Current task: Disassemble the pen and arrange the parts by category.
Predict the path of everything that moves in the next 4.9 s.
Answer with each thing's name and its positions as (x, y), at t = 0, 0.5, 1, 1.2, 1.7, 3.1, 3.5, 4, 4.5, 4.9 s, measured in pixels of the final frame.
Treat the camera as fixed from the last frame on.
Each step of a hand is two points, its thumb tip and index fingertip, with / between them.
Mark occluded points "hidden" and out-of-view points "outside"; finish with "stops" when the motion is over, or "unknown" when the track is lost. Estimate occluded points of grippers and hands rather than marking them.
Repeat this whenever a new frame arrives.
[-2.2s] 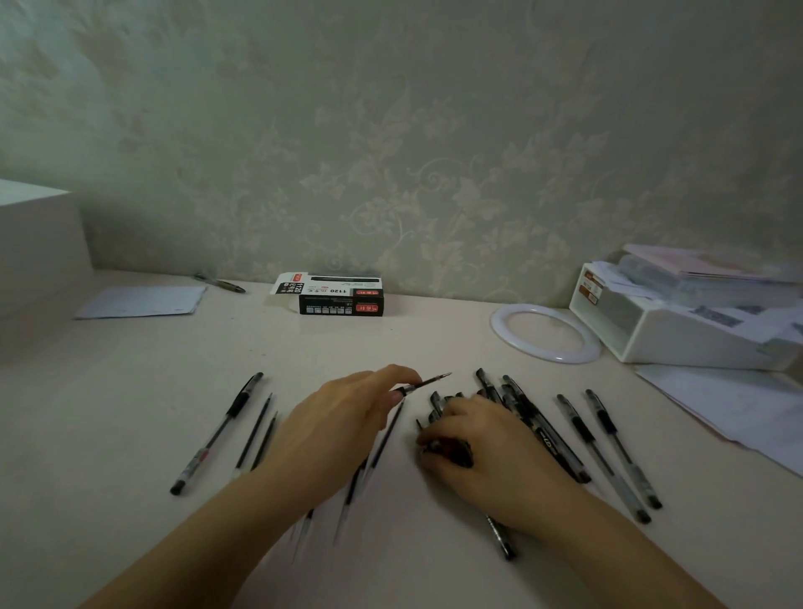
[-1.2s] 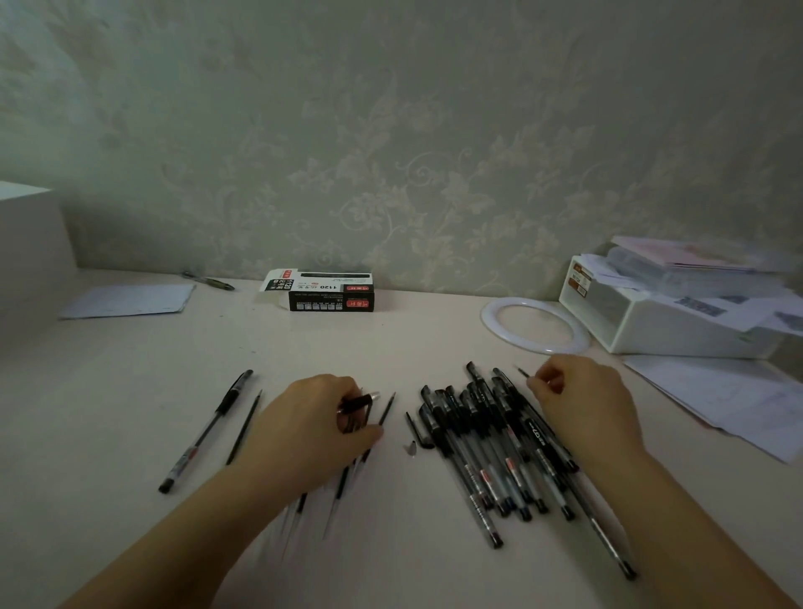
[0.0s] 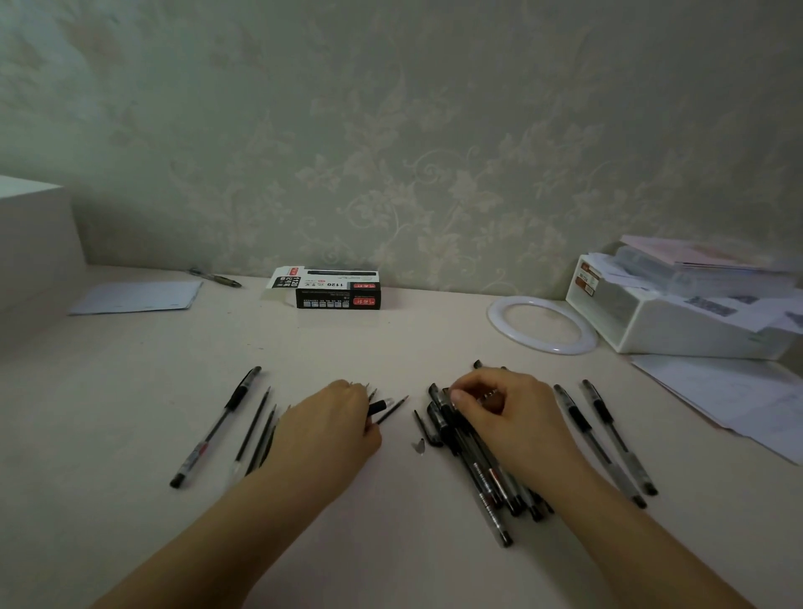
clear gel pen with black grip: (375, 407) (400, 393) (406, 384) (405, 384) (407, 385) (404, 409) (402, 410) (399, 406) (382, 392) (383, 398)
pen cap with black clip: (427, 429) (427, 429) (427, 429) (427, 429) (427, 429) (427, 429) (427, 429) (427, 429) (425, 424) (430, 408)
silver cone pen tip: (419, 446) (419, 446) (419, 446) (419, 446) (419, 446) (437, 405) (436, 406) (434, 400) (415, 379) (413, 393)
thin black ink refill: (389, 412) (452, 381) (482, 358) (482, 357) (437, 372) hidden hidden hidden hidden hidden
left hand: (374, 402)/(358, 411) (424, 390)/(422, 394) (415, 381)/(435, 379) (413, 382)/(433, 381) (418, 384)/(434, 380) (432, 410)/(431, 407) (429, 410)/(431, 407) (427, 406)/(427, 406) (399, 387)/(401, 386) (396, 395)/(400, 394)
right hand: (454, 394)/(446, 396) (453, 372)/(440, 380) (510, 340)/(493, 347) (509, 341)/(491, 346) (430, 384)/(421, 371) (436, 386)/(444, 426) (437, 386)/(437, 419) (434, 388)/(435, 412) (413, 429)/(428, 418) (440, 407)/(441, 407)

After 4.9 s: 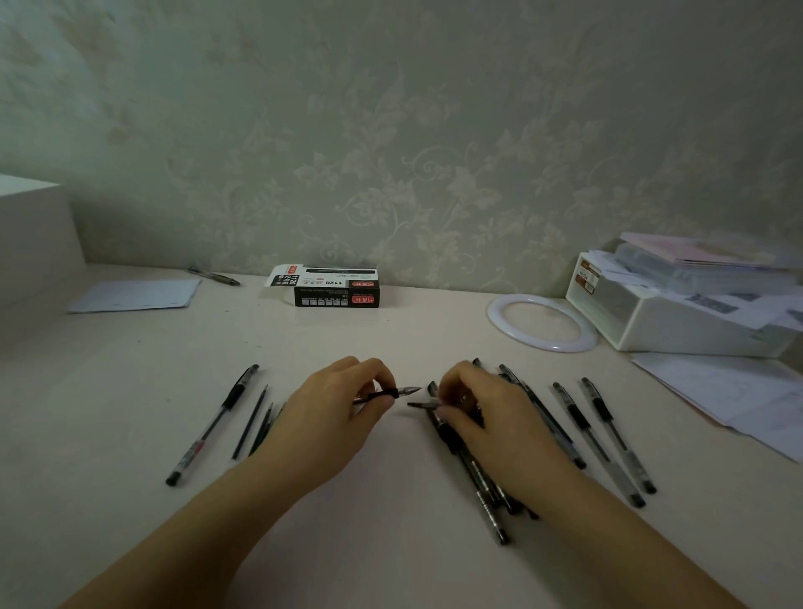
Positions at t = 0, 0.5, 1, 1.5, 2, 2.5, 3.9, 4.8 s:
clear gel pen with black grip: (379, 396) (387, 398) (388, 401) (272, 360) (266, 385) (254, 430) stops
clear gel pen with black grip: (472, 478) (472, 478) (472, 478) (472, 478) (476, 478) (435, 409) (376, 392) (388, 393)
pen cap with black clip: (425, 406) (422, 397) (423, 400) (290, 347) (274, 377) (276, 384) stops
pen cap with black clip: (433, 413) (433, 413) (433, 413) (433, 413) (429, 415) (462, 357) (435, 384) (432, 423)
left hand: (393, 392)/(397, 391) (407, 398)/(409, 399) (407, 398)/(410, 402) (276, 351)/(268, 354) (258, 382)/(246, 383) (437, 401)/(432, 407) (422, 375)/(355, 409) (401, 389)/(384, 392)
right hand: (437, 405)/(439, 405) (433, 398)/(427, 389) (431, 402)/(426, 390) (437, 407)/(461, 415) (426, 431)/(449, 434) (447, 371)/(439, 394) (442, 366)/(440, 380) (422, 421)/(424, 407)

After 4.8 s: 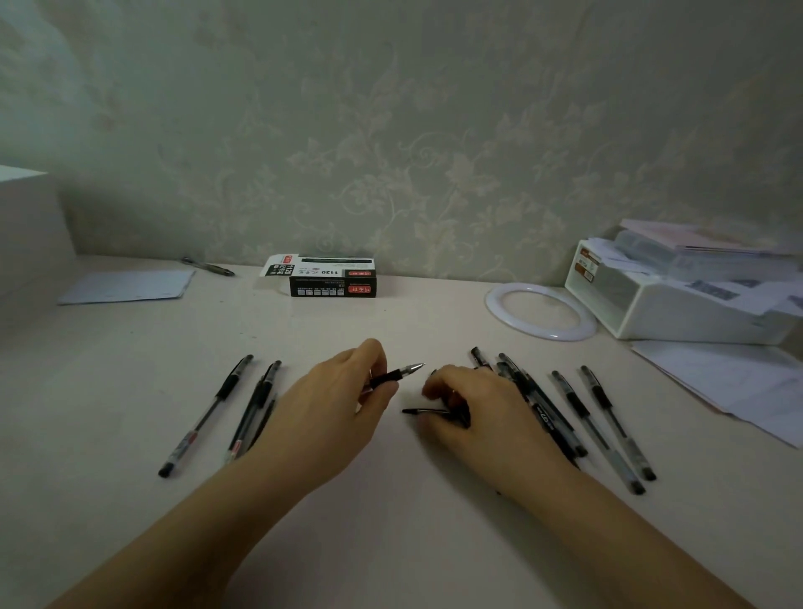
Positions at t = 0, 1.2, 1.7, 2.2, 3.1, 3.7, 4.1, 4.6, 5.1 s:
clear gel pen with black grip: (383, 379) (398, 372) (406, 383) (393, 382) (387, 375) (391, 374) (395, 384) (323, 375) (338, 391)
silver cone pen tip: (414, 368) (426, 362) (428, 378) (430, 368) (425, 402) (423, 422) stops
thin black ink refill: hidden hidden hidden hidden (414, 364) (426, 354) (469, 349) (530, 369) hidden
left hand: (398, 378)/(380, 381) (400, 365)/(400, 385) (408, 377)/(407, 393) (417, 382)/(423, 373) (399, 373)/(423, 358) (406, 373)/(435, 349) (410, 382)/(433, 347) (327, 374)/(327, 382) (346, 397)/(333, 405)
right hand: (419, 410)/(421, 396) (426, 371)/(424, 371) (428, 367)/(426, 377) (433, 366)/(429, 371) (430, 404)/(416, 403) (432, 363)/(420, 361) (511, 324)/(493, 329) (526, 368)/(534, 380) (522, 358)/(528, 369)

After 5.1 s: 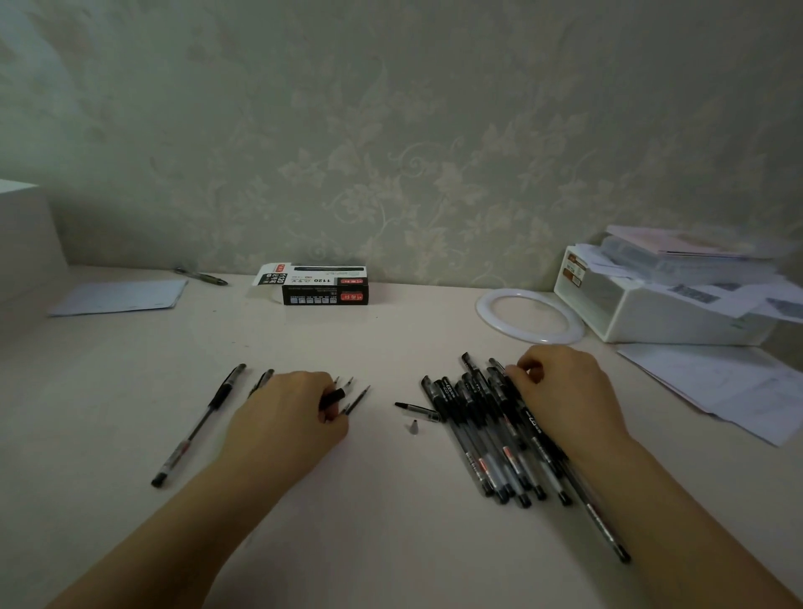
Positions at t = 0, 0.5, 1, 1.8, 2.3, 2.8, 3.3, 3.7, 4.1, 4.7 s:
clear gel pen with black grip: (330, 398) (345, 397) (348, 397) (370, 388) (388, 390) (395, 395) (381, 390) (388, 402) stops
silver cone pen tip: (413, 427) (413, 427) (413, 427) (413, 427) (413, 427) (413, 427) (417, 404) (421, 384) (420, 397) hidden
thin black ink refill: (355, 402) (356, 394) (361, 392) (443, 368) (465, 360) (445, 365) (409, 375) hidden hidden hidden
left hand: (338, 404)/(325, 413) (350, 388)/(340, 389) (351, 388)/(335, 394) (400, 368)/(411, 362) (405, 384)/(421, 381) (414, 391)/(418, 380) (398, 383)/(414, 373) (411, 393)/(425, 387) (417, 407)/(420, 402) (412, 404)/(424, 402)
right hand: (511, 363)/(517, 373) (444, 379)/(443, 385) (435, 385)/(433, 391) (435, 363)/(427, 374) (475, 345)/(462, 352) (421, 373)/(418, 376) (429, 389)/(425, 392) (427, 381)/(421, 376) (420, 386)/(420, 407) (420, 382)/(426, 406)

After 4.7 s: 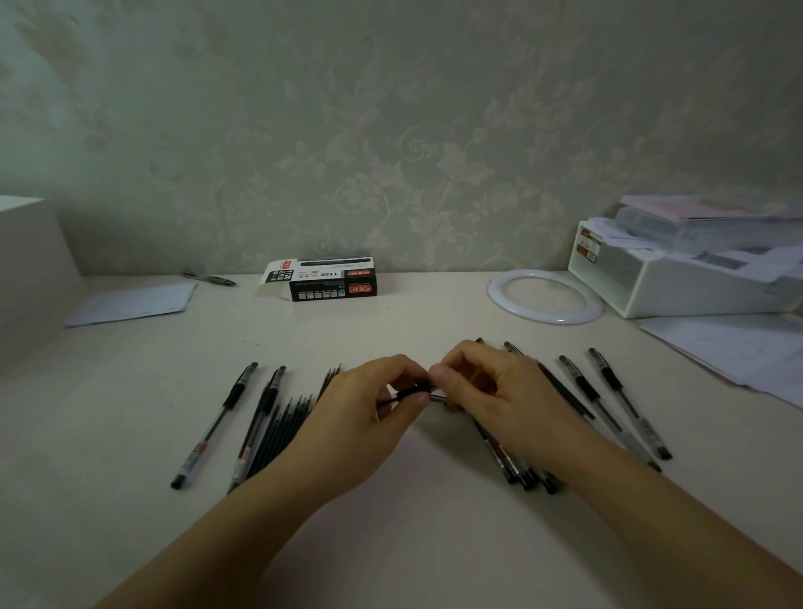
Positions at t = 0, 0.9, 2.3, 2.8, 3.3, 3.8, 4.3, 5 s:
clear gel pen with black grip: (401, 396) (399, 395) (387, 389) (389, 390) (385, 372) (260, 374) (268, 373) (225, 426)
clear gel pen with black grip: (492, 448) (492, 448) (492, 448) (492, 448) (492, 448) (492, 448) (475, 426) (410, 367)
pen cap with black clip: (439, 399) (439, 399) (429, 381) (426, 386) (422, 361) (267, 364) (272, 367) (254, 373)
pen cap with black clip: (444, 375) (444, 375) (444, 375) (444, 375) (444, 375) (444, 375) (445, 377) (458, 336)
left hand: (426, 393)/(438, 389) (430, 393)/(435, 393) (407, 390)/(401, 387) (410, 386)/(401, 391) (393, 367)/(391, 366) (257, 372)/(246, 371) (282, 365)/(262, 369) (432, 374)/(432, 384)
right hand: (433, 370)/(441, 394) (431, 374)/(442, 391) (435, 385)/(426, 379) (431, 385)/(423, 382) (428, 372)/(427, 349) (445, 395)/(472, 387) (450, 389)/(471, 391) (428, 367)/(423, 383)

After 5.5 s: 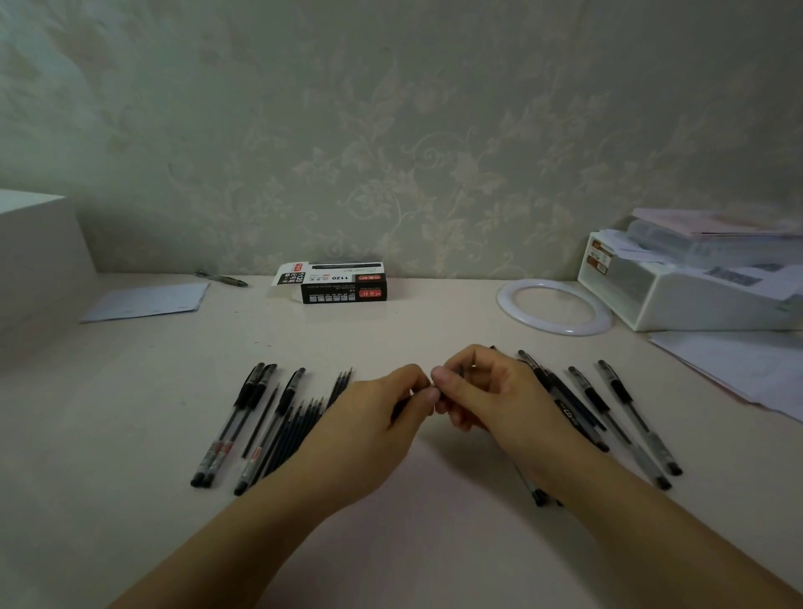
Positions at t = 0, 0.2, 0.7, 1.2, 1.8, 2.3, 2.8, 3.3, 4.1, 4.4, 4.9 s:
clear gel pen with black grip: (406, 401) (400, 398) (395, 376) (414, 393) (416, 394) (413, 394) (415, 394) (416, 397) (418, 386) (419, 393) (329, 379)
pen cap with black clip: (461, 363) (458, 371) (448, 391) stops
silver cone pen tip: hidden hidden (414, 357) (437, 392) (440, 386) (439, 381) (441, 376) (449, 378) (436, 421) stops
thin black ink refill: hidden hidden hidden hidden hidden hidden hidden (437, 385) (435, 374) (456, 365) (558, 352)
left hand: (438, 391)/(436, 412) (441, 384)/(431, 407) (410, 377)/(391, 379) (429, 392)/(427, 394) (429, 386)/(437, 401) (427, 385)/(434, 399) (431, 383)/(440, 375) (428, 385)/(448, 379) (426, 378)/(444, 367) (432, 385)/(435, 368) (349, 387)/(325, 376)
right hand: (432, 372)/(436, 386) (434, 361)/(440, 381) (448, 396)/(454, 395) (432, 377)/(438, 389) (435, 375)/(437, 385) (438, 381)/(436, 370) (441, 375)/(440, 365) (447, 371)/(445, 382) (446, 366)/(437, 372) (485, 341)/(468, 351) (551, 356)/(563, 369)

